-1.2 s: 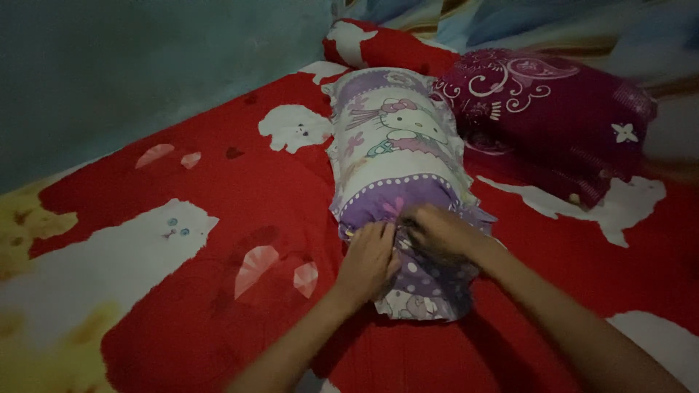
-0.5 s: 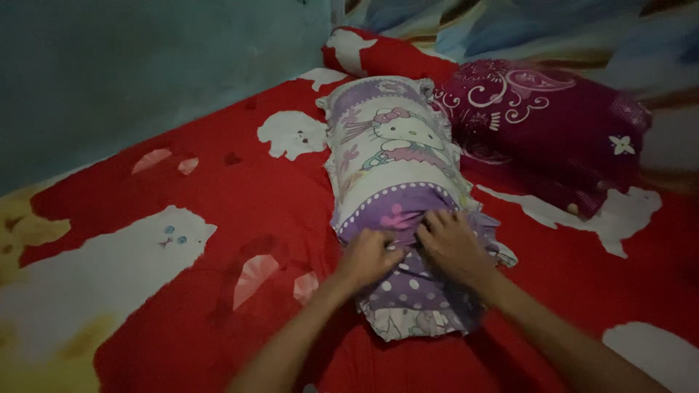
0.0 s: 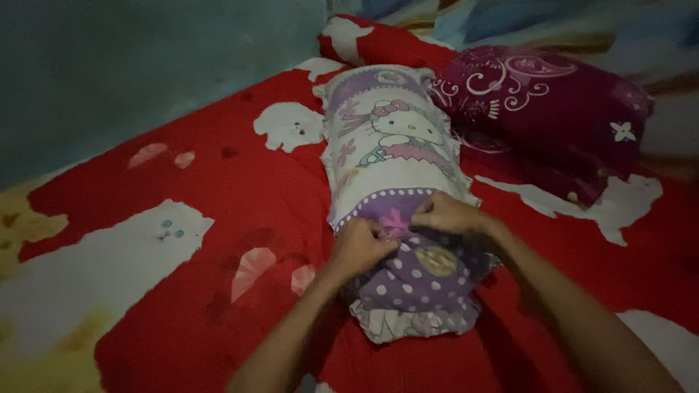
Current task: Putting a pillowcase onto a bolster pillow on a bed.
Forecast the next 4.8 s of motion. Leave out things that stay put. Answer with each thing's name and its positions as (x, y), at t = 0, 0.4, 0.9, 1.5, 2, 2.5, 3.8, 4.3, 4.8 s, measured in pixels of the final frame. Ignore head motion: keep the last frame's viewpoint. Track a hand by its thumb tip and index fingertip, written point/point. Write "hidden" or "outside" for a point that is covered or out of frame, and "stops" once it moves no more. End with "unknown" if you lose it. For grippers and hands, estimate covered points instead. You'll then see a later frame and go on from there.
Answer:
pillow in purple and white Hello Kitty pillowcase: (398, 186) (392, 174) (393, 181) (389, 174) (390, 174) (395, 172) (398, 184) (397, 181) (402, 182)
left hand: (394, 241)/(381, 237) (393, 231)/(382, 231) (391, 222)/(381, 215) (368, 199)/(351, 207) (354, 195)/(336, 203) (384, 165)/(377, 171) (418, 156)/(411, 159) (426, 155)/(413, 159) (439, 167)/(424, 167)
right hand: (418, 221)/(426, 224) (420, 225)/(424, 205) (421, 212)/(426, 211) (432, 191)/(443, 189) (449, 181)/(464, 192) (433, 180)/(452, 191) (525, 237)/(514, 247) (521, 251)/(508, 263) (512, 236)/(504, 255)

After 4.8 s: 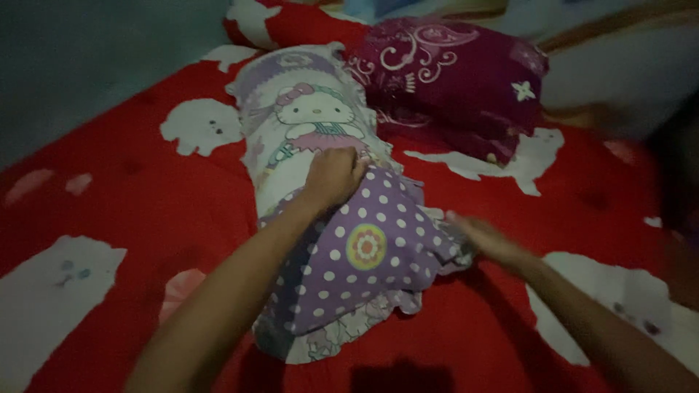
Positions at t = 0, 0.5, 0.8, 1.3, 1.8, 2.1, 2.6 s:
pillow in purple and white Hello Kitty pillowcase: (333, 183) (325, 181) (332, 175) (325, 188) (324, 184) (317, 181) (329, 179)
left hand: (367, 162)/(352, 164) (298, 169)/(283, 157) (322, 179)/(298, 159) (316, 255)/(303, 214) (315, 229)/(308, 233) (310, 203)/(297, 222) (337, 185)/(334, 187)
right hand: (452, 220)/(449, 239) (477, 221)/(483, 236) (372, 174)/(386, 153) (320, 257)/(329, 242) (377, 206)/(378, 183) (432, 227)/(455, 229) (446, 224)/(456, 241)

